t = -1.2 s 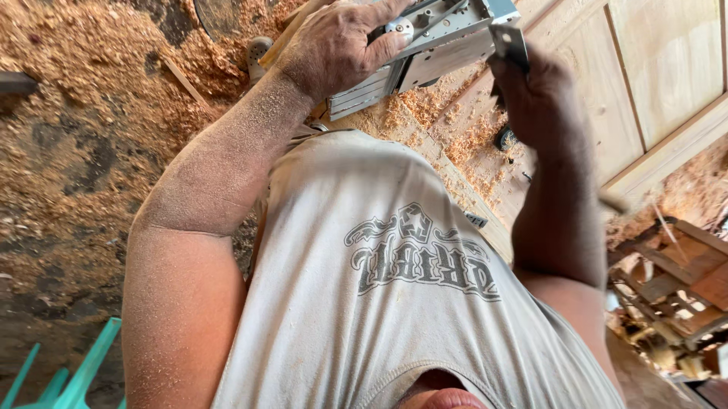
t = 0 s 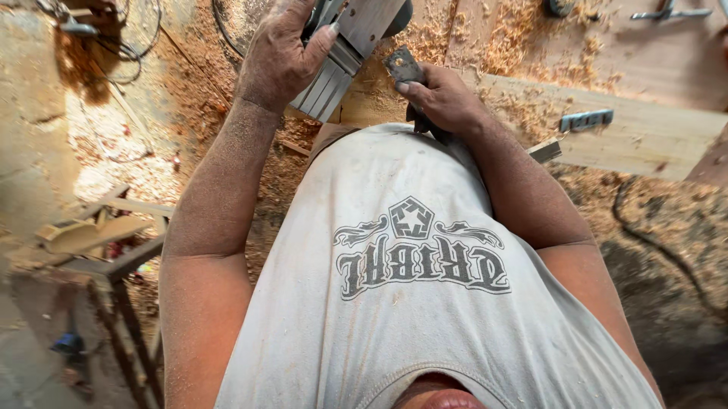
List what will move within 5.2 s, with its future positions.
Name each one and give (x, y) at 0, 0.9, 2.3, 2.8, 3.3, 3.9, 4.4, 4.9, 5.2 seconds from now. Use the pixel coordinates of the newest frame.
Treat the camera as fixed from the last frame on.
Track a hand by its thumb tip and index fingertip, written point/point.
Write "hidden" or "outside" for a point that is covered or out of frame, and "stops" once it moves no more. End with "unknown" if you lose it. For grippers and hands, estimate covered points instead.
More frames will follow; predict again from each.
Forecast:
electric hand planer: (347, 48) (388, 62) (397, 57) (401, 61) (393, 57) (413, 63) stops
metal try square: (438, 131) (523, 146) (566, 191) (566, 189) (567, 202) (573, 203) (569, 203) (573, 206) (628, 154)
left hand: (330, 29)/outside (375, 40)/outside (371, 20)/outside (379, 22)/outside (369, 23)/outside (391, 23)/outside (396, 18)/outside (402, 17)/outside (395, 23)/outside
right hand: (400, 85)/(405, 95) (411, 102)/(408, 106) (412, 106)/(406, 116) (413, 108)/(406, 111) (414, 110)/(409, 115) (422, 107)/(415, 112) (426, 109)/(418, 114) (448, 109)/(440, 112) (475, 69)/(472, 68)

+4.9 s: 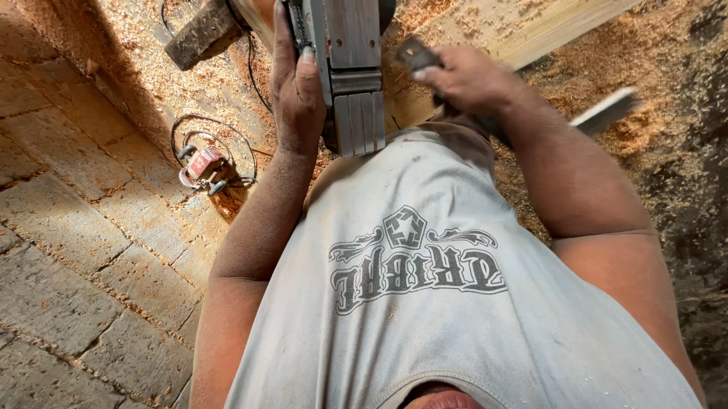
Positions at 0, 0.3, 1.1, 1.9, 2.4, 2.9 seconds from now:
electric hand planer: (353, 68) (350, 71) (333, 70) (269, 77) (291, 43) (290, 40)
metal try square: (491, 127) (552, 6) (308, 117) stops
left hand: (305, 56)/(278, 9) (307, 62)/(279, 13) (288, 57)/(258, 8) (222, 79)/(252, 60) (240, 31)/(278, 9) (234, 31)/(276, 5)
right hand: (423, 72)/(424, 78) (426, 15)/(429, 14) (354, 112)/(351, 122) (304, 158)/(314, 122) (309, 120)/(326, 82) (304, 110)/(325, 65)

